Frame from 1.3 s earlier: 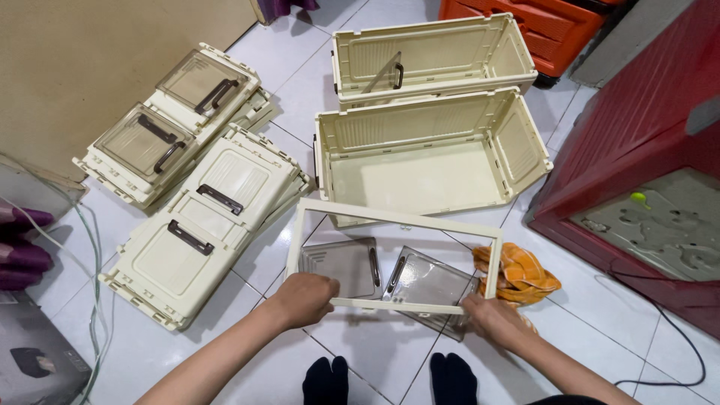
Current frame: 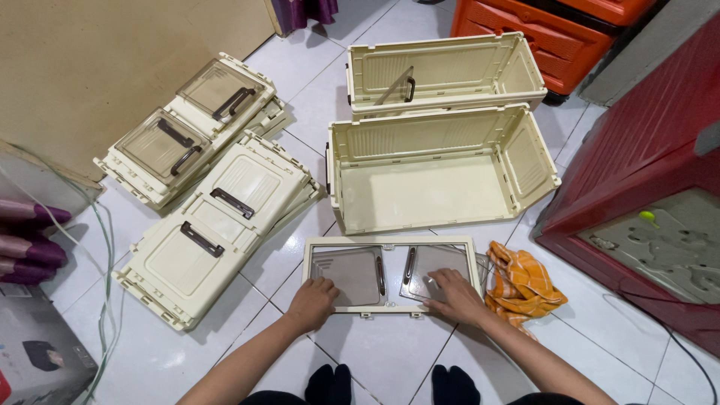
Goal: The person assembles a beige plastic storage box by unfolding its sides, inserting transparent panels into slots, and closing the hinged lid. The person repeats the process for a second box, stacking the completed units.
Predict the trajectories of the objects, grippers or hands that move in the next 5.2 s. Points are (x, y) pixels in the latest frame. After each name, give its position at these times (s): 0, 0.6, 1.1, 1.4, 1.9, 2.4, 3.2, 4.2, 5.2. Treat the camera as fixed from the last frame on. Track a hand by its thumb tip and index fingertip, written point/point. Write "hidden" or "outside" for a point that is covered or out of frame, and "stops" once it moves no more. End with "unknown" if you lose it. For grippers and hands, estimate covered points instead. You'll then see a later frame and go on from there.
left hand: (331, 310)/(335, 292) (307, 308)/(307, 270) (305, 309)/(308, 267) (306, 305)/(307, 264) (317, 185)/(302, 169) (331, 194)/(317, 154) (339, 164)/(331, 123) (349, 147)/(349, 106) (493, 128)/(508, 119)
right hand: (424, 303)/(429, 272) (398, 313)/(398, 280) (397, 309)/(397, 280) (394, 312)/(395, 281) (411, 219)/(403, 185) (365, 154)/(349, 123) (350, 138)/(345, 137) (524, 121)/(526, 93) (539, 140)/(541, 113)

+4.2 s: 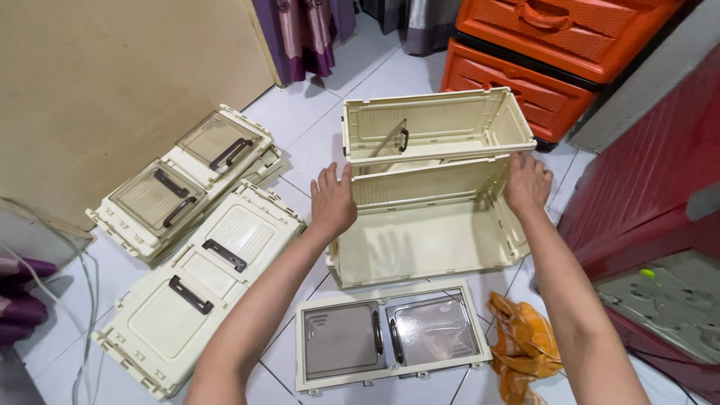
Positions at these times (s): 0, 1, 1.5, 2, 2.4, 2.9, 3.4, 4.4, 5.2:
beige box base with folding sides: (425, 236) (423, 231) (426, 250) (431, 250) (423, 250) stops
beige ribbed back panel: (428, 183) (415, 193) (417, 216) (416, 230) (413, 233) (417, 230) (421, 230) (426, 228) (425, 338)
left hand: (345, 202)/(345, 163) (485, 182)/(499, 173) (486, 230)/(492, 221) (460, 260)/(456, 230) (458, 254)/(456, 225) (454, 221)/(432, 207) (431, 212)/(417, 198) (357, 204)/(336, 196) (342, 260)/(343, 263)
right hand: (515, 176)/(515, 150) (531, 194)/(531, 168) (535, 196)/(534, 169) (521, 208)/(524, 202) (490, 234)/(493, 234) (482, 231)/(503, 231) (475, 228)/(503, 226) (517, 226)/(526, 212) (500, 244)/(498, 244)

